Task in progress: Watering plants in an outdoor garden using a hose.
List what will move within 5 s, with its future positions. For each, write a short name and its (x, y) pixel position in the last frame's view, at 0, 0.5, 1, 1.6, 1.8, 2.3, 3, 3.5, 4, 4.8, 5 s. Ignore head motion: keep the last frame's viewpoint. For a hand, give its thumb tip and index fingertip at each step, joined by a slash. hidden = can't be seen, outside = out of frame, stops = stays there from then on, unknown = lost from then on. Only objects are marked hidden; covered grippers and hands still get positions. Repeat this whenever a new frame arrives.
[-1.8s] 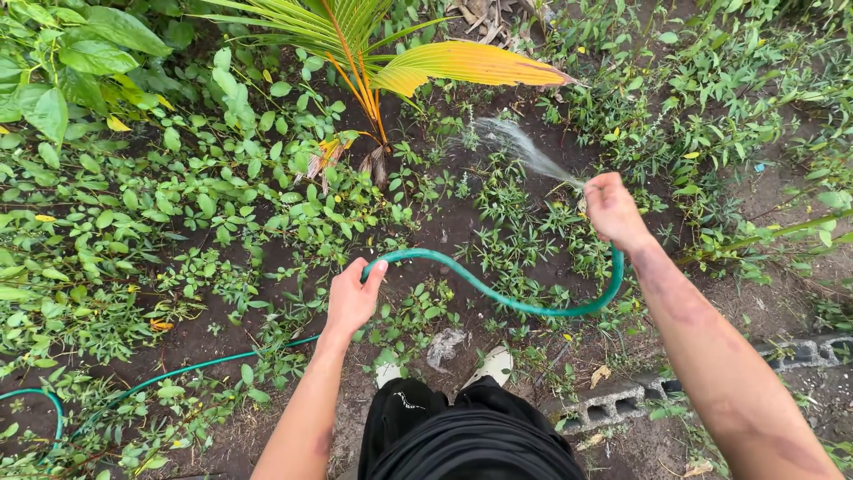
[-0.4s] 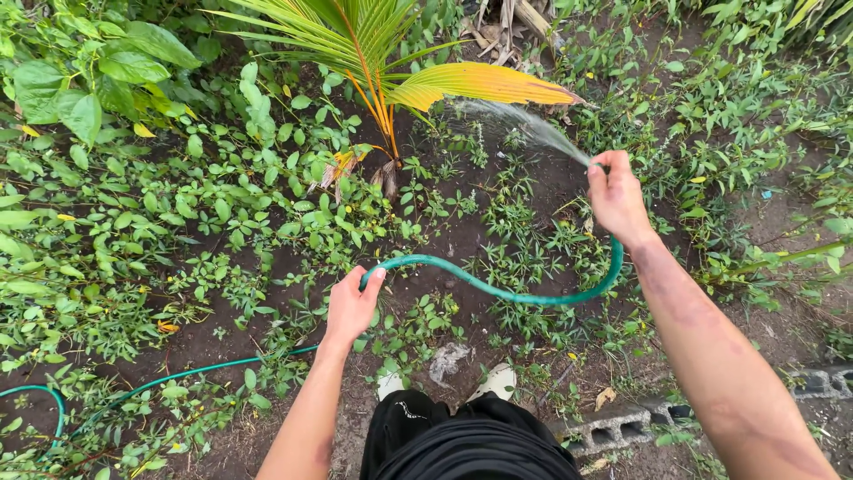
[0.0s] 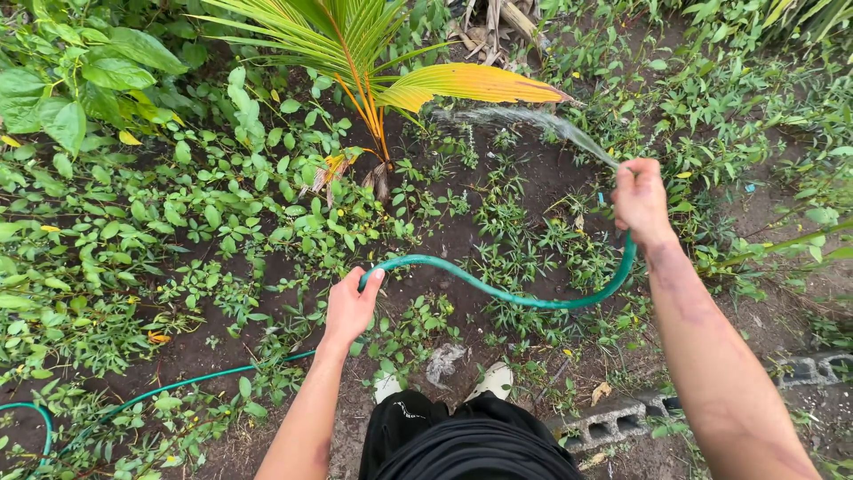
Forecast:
green garden hose: (493, 291) (504, 309) (515, 301) (528, 302) (536, 303) (549, 326) (574, 291) (581, 291) (584, 290) (574, 279) (573, 282)
left hand: (380, 272)/(368, 291) (398, 263)/(384, 280) (412, 246)/(395, 264) (431, 233)/(413, 248) (439, 230)/(422, 242) (466, 237)/(446, 247) (467, 187)/(443, 201) (477, 180)/(452, 193) (465, 201)/(442, 216) (451, 186)/(430, 202) (453, 188)/(430, 204)
right hand: (616, 172)/(621, 170) (635, 202)/(640, 200) (653, 208)/(660, 206) (675, 219)/(682, 218) (692, 236)/(698, 236) (727, 280)/(733, 282) (813, 223)/(821, 223) (828, 227)/(838, 228) (847, 210)/outside (845, 185)/outside (837, 192)/(849, 189)

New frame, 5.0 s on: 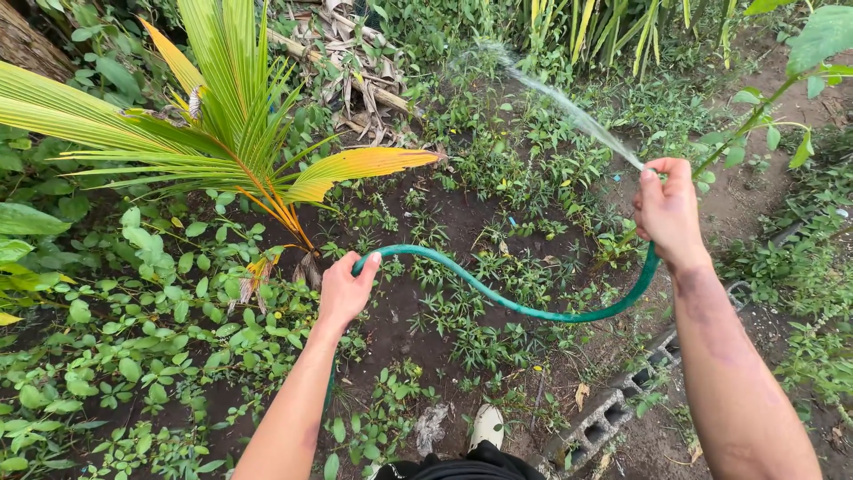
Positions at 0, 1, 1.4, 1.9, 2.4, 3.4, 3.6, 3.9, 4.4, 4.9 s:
green garden hose: (504, 301) (503, 301) (502, 300) (507, 303) (513, 320) (540, 323) (542, 325) stops
left hand: (377, 256)/(361, 277) (380, 256)/(366, 278) (379, 255)/(363, 278) (383, 258)/(367, 279) (394, 262)/(378, 282) (402, 260)/(386, 279) stops
right hand: (643, 172)/(649, 168) (637, 177)/(644, 175) (638, 176)/(644, 174) (646, 181)/(652, 177) (645, 204)/(650, 203) (728, 201)/(735, 201) (736, 205)/(744, 204) (742, 209)/(748, 210) stops

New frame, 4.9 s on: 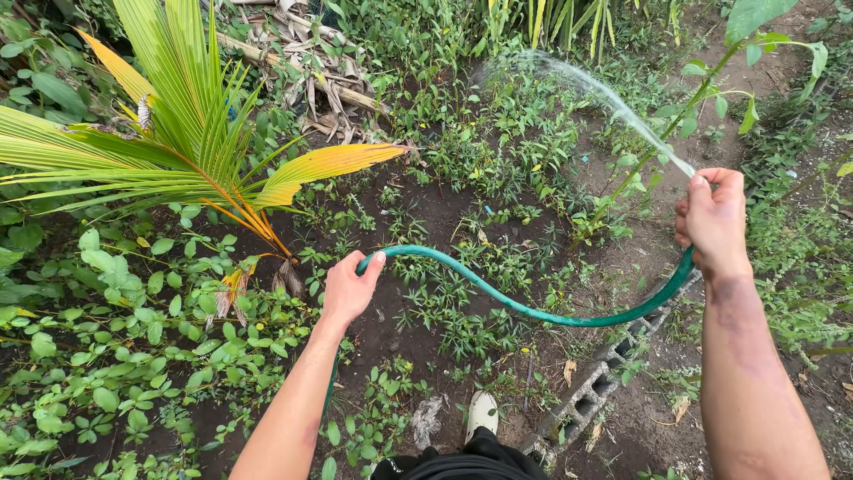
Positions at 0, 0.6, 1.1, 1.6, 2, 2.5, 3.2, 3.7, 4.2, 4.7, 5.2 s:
green garden hose: (522, 309) (523, 314) (518, 322) (509, 337) (500, 342) (518, 348) (543, 367) (556, 391) (564, 395) (569, 397) (573, 391)
left hand: (382, 256)/(367, 278) (385, 255)/(370, 276) (387, 256)/(371, 275) (389, 259)/(372, 278) (386, 265)/(368, 284) (400, 266)/(382, 286) (442, 266)/(420, 283) (469, 273)/(447, 287) stops
right hand: (695, 177)/(702, 177) (696, 183)/(702, 184) (679, 209)/(685, 208) (637, 231)/(641, 232) (622, 240)/(626, 241) (664, 255)/(668, 255) (707, 303)/(714, 305) (734, 351)/(737, 353) (757, 366)/(760, 369) (775, 372)/(780, 375) (785, 356)/(789, 360)

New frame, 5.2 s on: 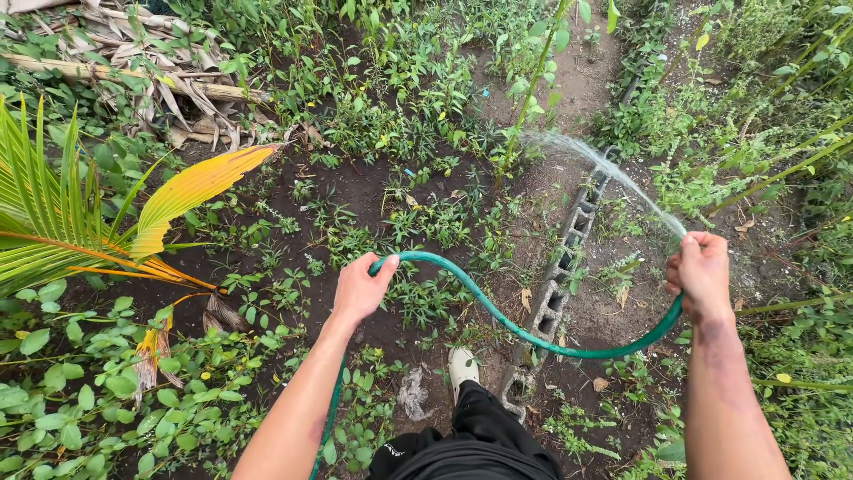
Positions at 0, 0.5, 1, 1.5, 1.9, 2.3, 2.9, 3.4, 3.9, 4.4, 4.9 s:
green garden hose: (522, 335) (532, 324) (535, 317) (543, 314) (546, 312) (547, 314) (549, 315) (534, 313) (512, 320) stops
right hand: (686, 237)/(690, 239) (708, 212)/(714, 213) (721, 197)/(725, 200) (738, 189)/(742, 193) (750, 186)/(755, 189) (754, 193)/(760, 196) (759, 201)/(765, 203) (719, 193)/(724, 194) (653, 207)/(657, 206) (646, 203)/(650, 203) (646, 211)/(651, 210)

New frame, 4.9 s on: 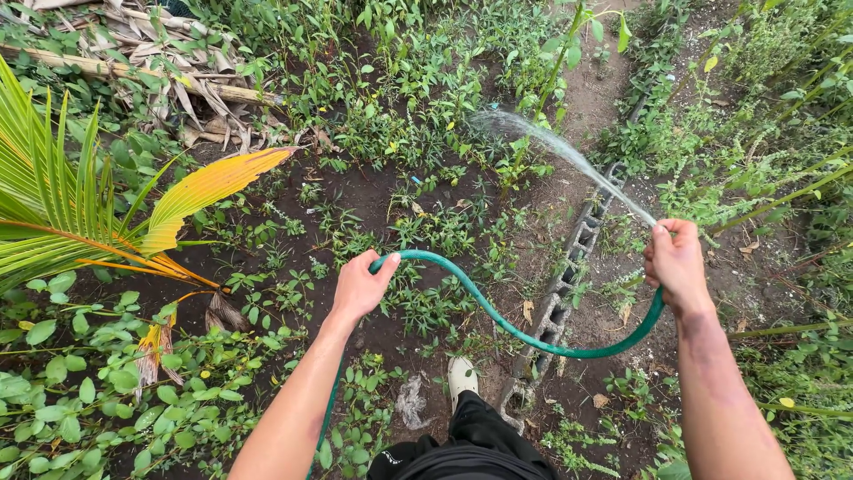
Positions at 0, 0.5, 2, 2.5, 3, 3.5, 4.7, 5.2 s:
green garden hose: (514, 332) (508, 343) (513, 316) (508, 317) (499, 309) (493, 311) (494, 299) (493, 297)
left hand: (397, 256)/(378, 277) (395, 260)/(379, 279) (380, 259)/(364, 281) (376, 260)/(360, 284) (366, 263)/(353, 286) (367, 268)/(354, 294) (360, 262)/(347, 287) (360, 263)/(350, 285)
right hand: (655, 228)/(659, 228) (646, 243)/(648, 245) (658, 187)/(663, 187) (643, 187)/(648, 186) (639, 173)/(645, 173) (625, 177)/(630, 176) (637, 154)/(643, 153) (638, 153)/(643, 151)

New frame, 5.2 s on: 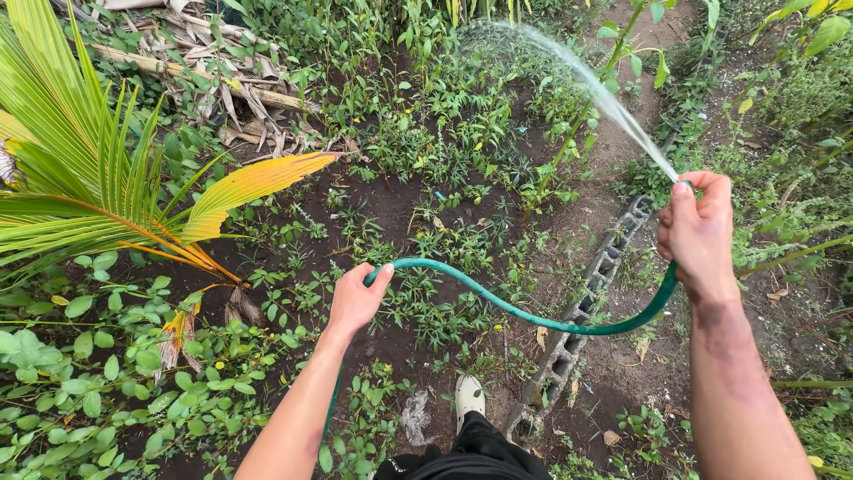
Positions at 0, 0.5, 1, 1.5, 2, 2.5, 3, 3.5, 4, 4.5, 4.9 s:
green garden hose: (520, 313) (517, 321) (524, 322) (534, 322) (530, 333) (531, 334) (537, 337) (540, 338) (532, 328) (528, 320) (523, 314)
left hand: (390, 268)/(377, 289) (394, 268)/(379, 290) (400, 267)/(383, 291) (403, 268)/(387, 289) (405, 274)/(385, 297) (404, 274)/(384, 298) (413, 272)/(393, 294) (417, 270)/(397, 291) (408, 269)/(391, 293) (403, 269)/(386, 292) (400, 268)/(382, 291)
right hand: (678, 184)/(683, 183) (671, 204)/(675, 204) (695, 214)/(699, 216) (718, 212)/(722, 214) (707, 230)/(710, 233) (712, 228)/(717, 231) (732, 242)/(736, 245) (738, 246)/(742, 249) (709, 226)/(713, 227) (697, 208)/(702, 209) (681, 202)/(687, 201)

